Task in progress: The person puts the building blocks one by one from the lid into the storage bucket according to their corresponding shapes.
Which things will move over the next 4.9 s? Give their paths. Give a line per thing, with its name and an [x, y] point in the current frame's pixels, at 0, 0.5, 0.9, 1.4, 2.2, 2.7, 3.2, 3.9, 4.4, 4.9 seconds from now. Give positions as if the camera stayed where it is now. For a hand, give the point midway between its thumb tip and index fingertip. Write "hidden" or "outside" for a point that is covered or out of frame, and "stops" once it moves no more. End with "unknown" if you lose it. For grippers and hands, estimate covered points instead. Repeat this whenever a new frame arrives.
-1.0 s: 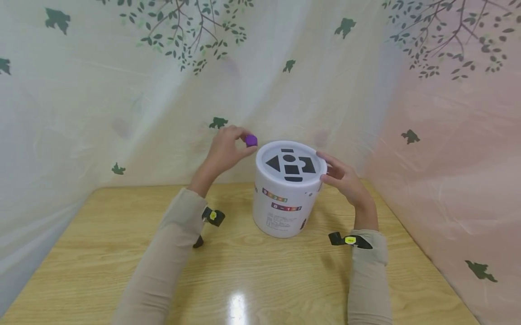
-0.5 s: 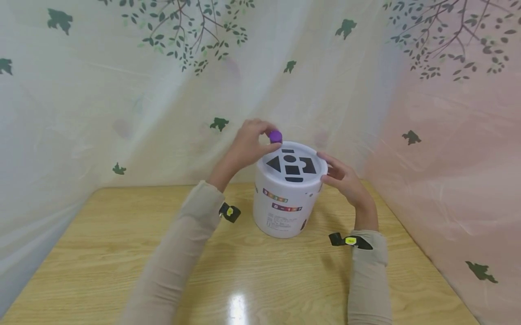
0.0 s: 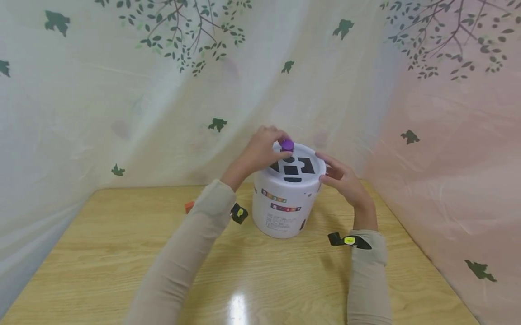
left hand: [292, 148] [294, 151] [294, 151] [294, 152] [294, 151] [291, 148] [275, 143] [228, 170] [214, 203] [210, 216]

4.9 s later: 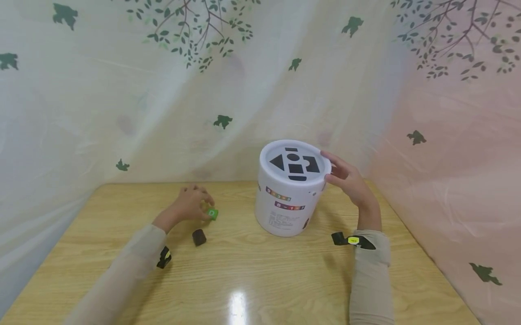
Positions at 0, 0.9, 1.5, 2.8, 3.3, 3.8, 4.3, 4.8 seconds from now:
green cube block: [212, 214] [214, 211] [222, 182] [291, 161] [296, 164] [297, 166] hidden hidden
left hand: [213, 213] [214, 212] [221, 183] [289, 163] [295, 166] stops

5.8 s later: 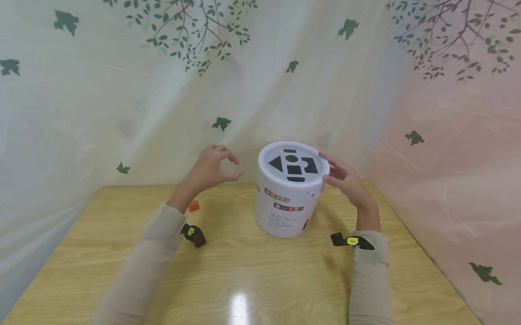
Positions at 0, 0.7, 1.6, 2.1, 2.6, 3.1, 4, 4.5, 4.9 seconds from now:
orange rectangular block: [194, 206] [194, 206] [194, 205] [194, 206] [194, 205] [195, 206] [201, 192] [226, 165] [250, 147]
left hand: [240, 170] [203, 189] [192, 205] [192, 207] [192, 209] [191, 208] [198, 194] [220, 165] [244, 147]

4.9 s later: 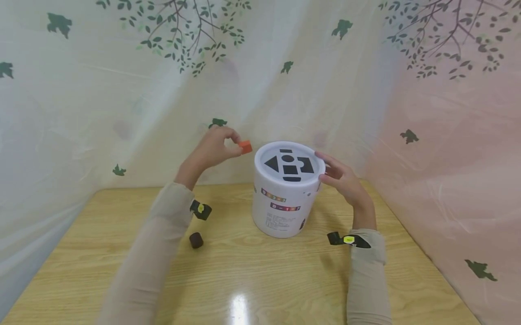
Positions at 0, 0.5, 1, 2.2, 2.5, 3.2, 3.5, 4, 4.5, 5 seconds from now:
orange rectangular block: [245, 147] [272, 139] [284, 140] [287, 146] [287, 146] hidden hidden hidden hidden hidden
left hand: [240, 148] [268, 140] [280, 139] [284, 143] [284, 145] [283, 142] [274, 144] [240, 157] [218, 182] [206, 211]

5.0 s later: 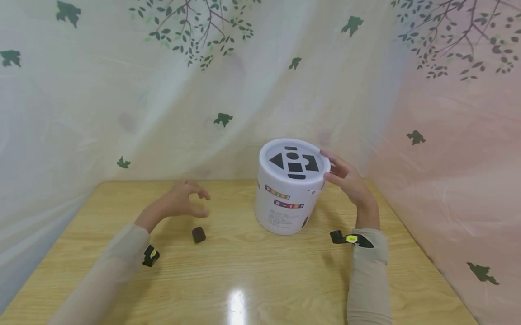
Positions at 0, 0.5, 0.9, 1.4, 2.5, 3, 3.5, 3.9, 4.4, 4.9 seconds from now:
dark brown cylinder block: [199, 235] [199, 235] [205, 230] [213, 227] [217, 220] [216, 212] [225, 184] [243, 158] [272, 145] [287, 145]
left hand: [210, 206] [201, 223] [204, 229] [213, 227] [216, 223] [216, 215] [225, 186] [242, 161] [271, 146] [286, 147]

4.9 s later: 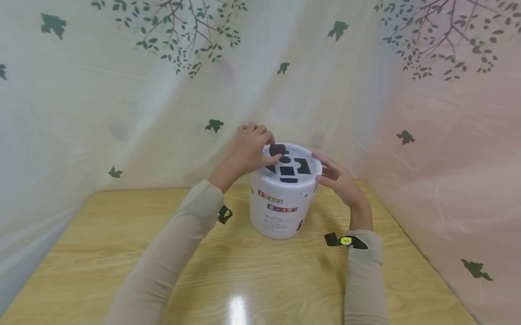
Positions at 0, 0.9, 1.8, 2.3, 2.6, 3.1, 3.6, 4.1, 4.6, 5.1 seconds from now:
left hand: [277, 151] [284, 148] [286, 149] [286, 151] [287, 151] [287, 151] [287, 153] [287, 152] [290, 152] [284, 147]

